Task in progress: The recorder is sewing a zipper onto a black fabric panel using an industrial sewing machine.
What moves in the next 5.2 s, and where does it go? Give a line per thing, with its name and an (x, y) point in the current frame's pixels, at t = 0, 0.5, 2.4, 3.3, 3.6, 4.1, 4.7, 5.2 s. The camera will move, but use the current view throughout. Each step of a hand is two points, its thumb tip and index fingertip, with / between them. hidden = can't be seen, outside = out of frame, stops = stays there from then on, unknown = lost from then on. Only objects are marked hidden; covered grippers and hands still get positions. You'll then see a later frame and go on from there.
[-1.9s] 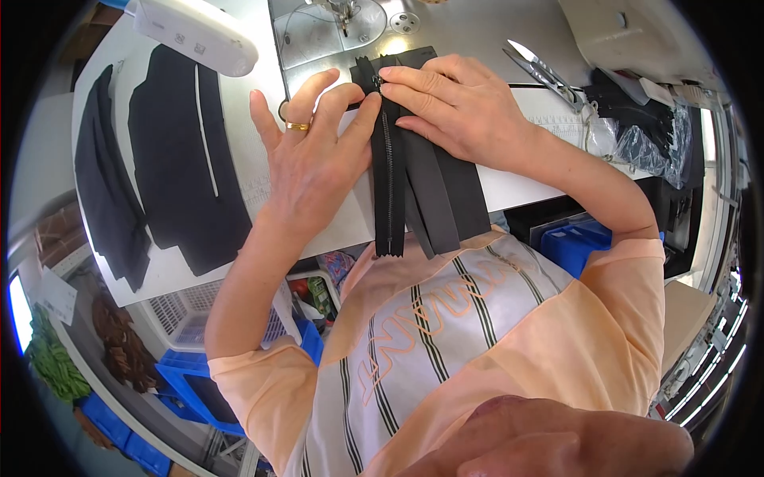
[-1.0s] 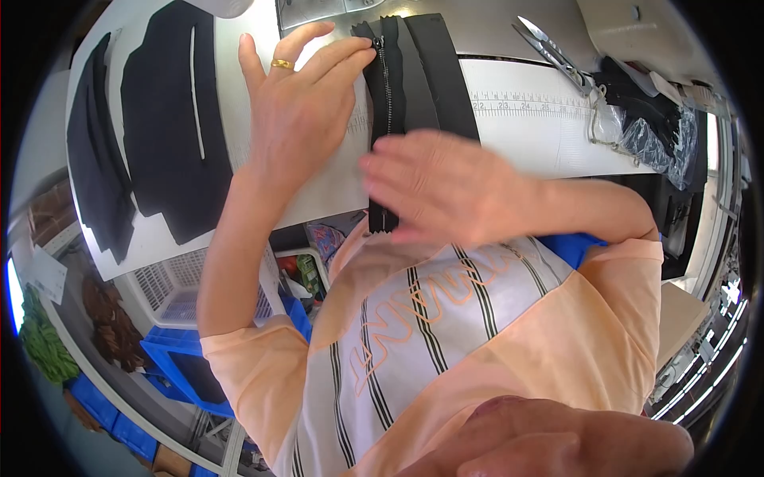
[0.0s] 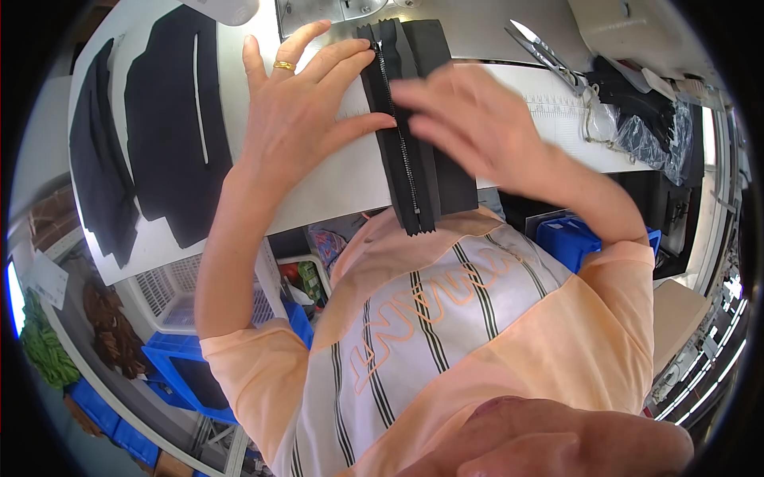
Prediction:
black zipper: (401, 131) (397, 124) (405, 120) (404, 121) (404, 123) (430, 116) (361, 126) (405, 118)
dark folded fabric strip: (444, 161) (445, 152) (441, 135) (441, 140) (443, 141) (464, 134) (394, 135) (435, 127)
black fabric panel with slot: (175, 123) (175, 123) (93, 169) (96, 159) (82, 182) (236, 157) (275, 153) (275, 153)
black fabric piece with gray backing: hidden hidden hidden hidden (109, 199) (319, 246) (111, 284) (97, 155)
left hand: (382, 119)/(364, 58) (384, 119)/(367, 58) (117, 202)/(117, 196) (127, 177)/(121, 186) (97, 200)/(107, 201) (310, 189)/(304, 184) (83, 323)/(68, 305) (134, 183)/(119, 169)
right hand: (412, 140)/(399, 103) (407, 109)/(394, 70) (420, 99)/(398, 63) (420, 99)/(400, 64) (419, 100)/(400, 66) (437, 101)/(430, 61) (356, 156)/(367, 66) (398, 151)/(411, 61)

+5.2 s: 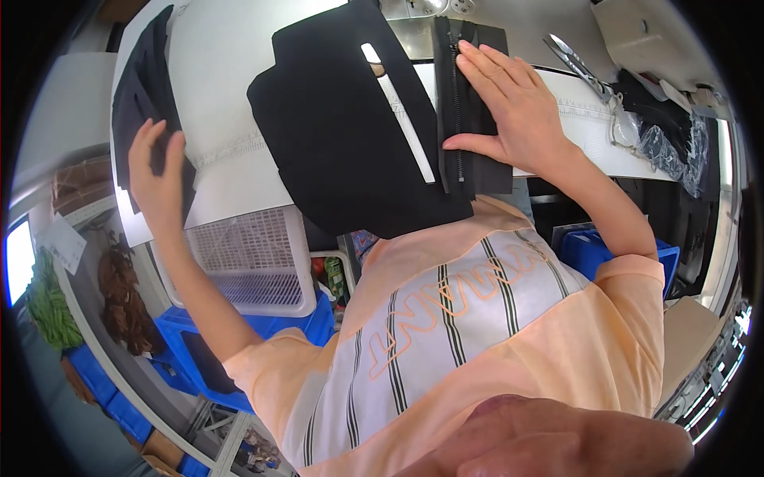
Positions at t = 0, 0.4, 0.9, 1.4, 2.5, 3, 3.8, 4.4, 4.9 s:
black zipper: (455, 110) (461, 112) (515, 114) hidden hidden (445, 101) (449, 106) stops
dark folded fabric strip: (481, 119) (491, 132) (540, 142) hidden hidden (502, 164) (500, 150) stops
black fabric panel with slot: (352, 125) (344, 124) (385, 133) (395, 98) (394, 100) (410, 100) (397, 104) (397, 115) (398, 112)
black fabric piece with gray backing: (146, 113) (144, 135) stops
left hand: (181, 146)/(167, 130) (383, 209)/(393, 154) (387, 227)/(404, 203) (408, 182)/(430, 145) (419, 188)/(443, 156) (419, 197)/(440, 154) (429, 202)/(448, 165) (436, 203)/(441, 183) (422, 209)/(446, 181)
right hand: (446, 140)/(463, 60) (465, 107)/(468, 60) (521, 107)/(523, 69) unknown

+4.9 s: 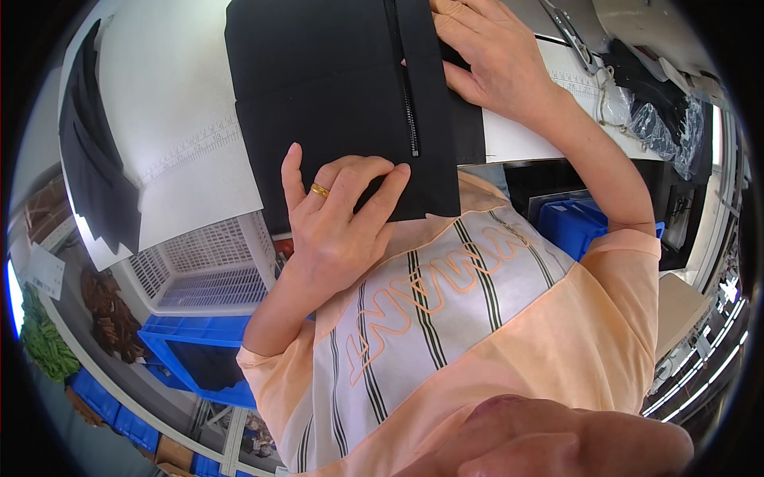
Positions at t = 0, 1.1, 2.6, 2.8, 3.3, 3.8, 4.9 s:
dark folded fabric strip: (467, 126) (464, 129) (466, 116) (465, 116) (460, 118) (463, 118) (454, 92)
black fabric panel with slot: (340, 93) (350, 93) (354, 84) (351, 82) (351, 87) (356, 98) (349, 84)
left hand: (374, 203)/(399, 171) (375, 64)/(375, 38) (371, 25)/(380, 4) (372, 25)/(379, 5) (377, 32)/(383, 8) unknown

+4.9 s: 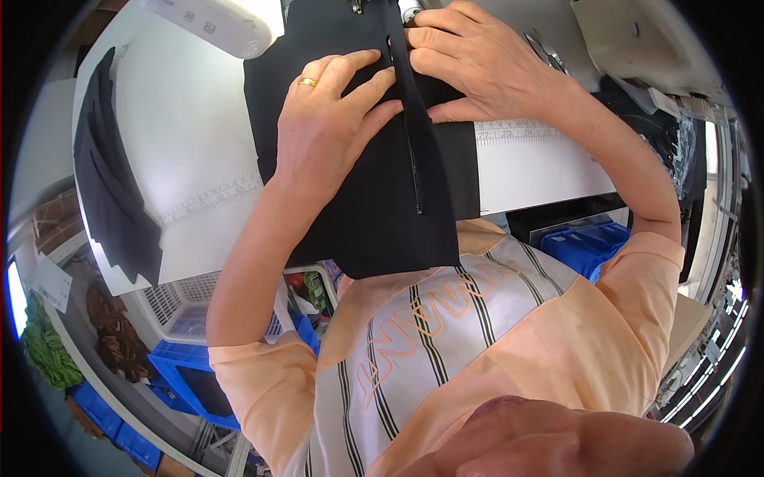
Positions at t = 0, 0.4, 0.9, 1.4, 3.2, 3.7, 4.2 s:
black zipper: (409, 134) (409, 133) (403, 119) (390, 99) (386, 99) (370, 114) (394, 100)
dark folded fabric strip: (455, 149) (457, 149) (461, 160) (448, 136) (435, 94) (419, 110) (444, 95)
black fabric panel with slot: (361, 143) (361, 143) (356, 131) (345, 120) (345, 127) (330, 144) (349, 124)
left hand: (390, 105)/(387, 74) (394, 104)/(390, 73) (389, 93)/(383, 63) (375, 72)/(369, 43) (377, 85)/(359, 48) (358, 100)/(339, 64) (386, 89)/(366, 47)
right hand: (431, 119)/(426, 67) (435, 106)/(417, 63) (435, 103)/(417, 61) (423, 80)/(406, 41) unknown

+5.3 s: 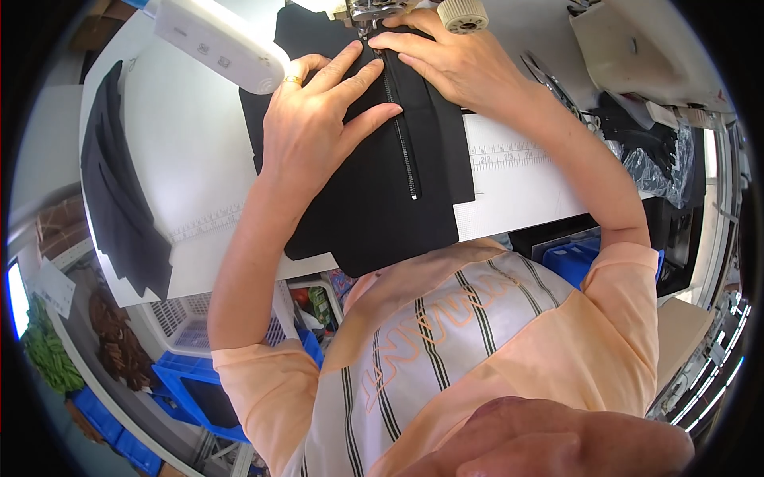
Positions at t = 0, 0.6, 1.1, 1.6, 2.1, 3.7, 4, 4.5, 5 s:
black zipper: (400, 122) (399, 117) (391, 112) (394, 112) (393, 113) (385, 117) (391, 125) (388, 145) (397, 140)
dark folded fabric strip: (451, 129) (452, 123) (447, 128) (449, 130) (447, 124) (430, 133) stops
black fabric panel with slot: (356, 143) (355, 138) (352, 135) (351, 138) (353, 139) (328, 127) (317, 110) (297, 113) (325, 115)
left hand: (392, 110)/(375, 67) (389, 105)/(375, 62) (381, 96)/(369, 54) (387, 102)/(374, 64) (385, 107)/(370, 65) (360, 185)/(378, 158) (366, 150)/(364, 127) (366, 143)/(347, 136) (350, 129)/(331, 120)
right hand: (404, 58)/(386, 41) (415, 59)/(401, 42) (397, 71)/(391, 44) (383, 34)/(389, 23) (429, 58)/(392, 25) (449, 207)/(453, 193) (414, 189)/(409, 182) (419, 184)/(407, 177) (423, 193)/(412, 182)

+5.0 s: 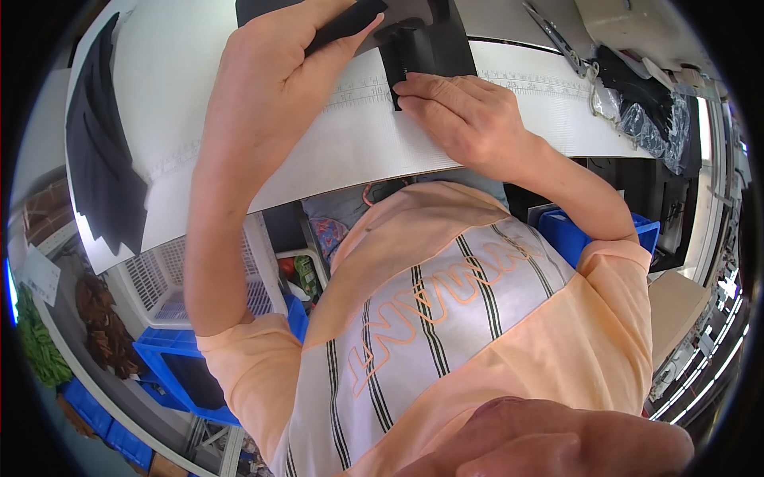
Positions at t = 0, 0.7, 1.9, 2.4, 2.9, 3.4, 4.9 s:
black zipper: (399, 60) (391, 35) (393, 34) (387, 20) (389, 17) (384, 1) hidden
dark folded fabric strip: (439, 38) (439, 38) (456, 14) (452, 5) outside outside hidden
black fabric panel with slot: (328, 18) (339, 55) (338, 53) (347, 54) (349, 47) (342, 25) outside
left hand: (355, 27)/(334, 27) (373, 144)/(390, 100) (388, 162)/(399, 110) (376, 78)/(378, 34) (378, 69)/(376, 28) (375, 36)/(369, 0) (372, 11)/outside
right hand: (424, 115)/(414, 101) (423, 172)/(415, 134) (451, 115)/(428, 92) (432, 119)/(410, 94) (431, 115)/(410, 86) (422, 81)/(401, 51) outside

